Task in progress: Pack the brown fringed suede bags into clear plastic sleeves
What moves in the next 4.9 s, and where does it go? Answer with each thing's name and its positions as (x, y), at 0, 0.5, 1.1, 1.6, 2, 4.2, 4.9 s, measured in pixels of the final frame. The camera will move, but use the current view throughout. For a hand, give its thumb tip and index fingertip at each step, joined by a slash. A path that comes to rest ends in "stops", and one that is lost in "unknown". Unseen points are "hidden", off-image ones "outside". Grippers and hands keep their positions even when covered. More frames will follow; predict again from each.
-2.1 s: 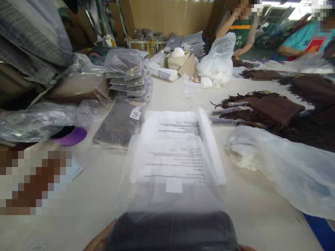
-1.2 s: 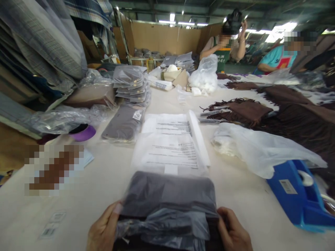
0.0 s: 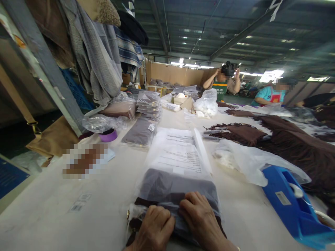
brown suede bag: (177, 205) (175, 204) (175, 211) (176, 209) (175, 206) (176, 196) (175, 202)
left hand: (167, 224)/(174, 222) (169, 228)/(176, 217) (176, 228)/(178, 212) (184, 231)/(181, 202) (184, 230)/(180, 199) unknown
right hand: (183, 207)/(183, 210) (181, 196)/(177, 198) (186, 177)/(185, 177) (185, 187)/(183, 184) (182, 194)/(176, 193) (221, 210)/(219, 204) unknown

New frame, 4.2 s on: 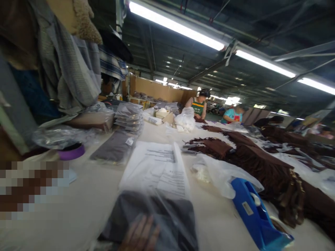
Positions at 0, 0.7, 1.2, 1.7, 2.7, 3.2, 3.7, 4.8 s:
brown suede bag: (151, 227) (147, 236) (156, 235) (156, 237) (158, 231) (161, 220) (160, 216) (159, 214)
clear plastic sleeve with printed text: (156, 197) (156, 204) (157, 210) (157, 210) (156, 204) (155, 201) (155, 197) (154, 196)

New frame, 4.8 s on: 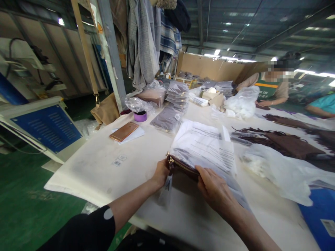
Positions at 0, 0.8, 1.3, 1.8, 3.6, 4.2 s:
brown suede bag: (207, 174) (208, 177) (199, 179) (188, 179) (187, 176) (188, 176)
clear plastic sleeve with printed text: (205, 159) (206, 158) (198, 162) (191, 165) (188, 162) (190, 165)
left hand: (178, 160)/(177, 165) (182, 165)/(182, 170) (167, 189)/(174, 191) (159, 193)/(166, 197) (179, 204)/(178, 202) (142, 177)/(140, 174)
right hand: (203, 177)/(195, 170) (204, 180)/(195, 170) (193, 188)/(185, 176) (189, 197)/(181, 185) (181, 188)/(174, 176) (183, 189)/(174, 179)

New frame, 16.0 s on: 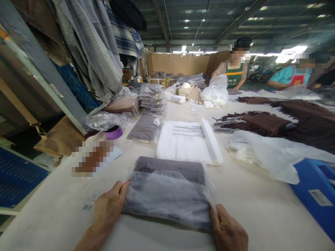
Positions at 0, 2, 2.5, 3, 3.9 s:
strip of clear tape: hidden hidden hidden outside (191, 176)
right hand: (212, 209)/(213, 218) outside unknown

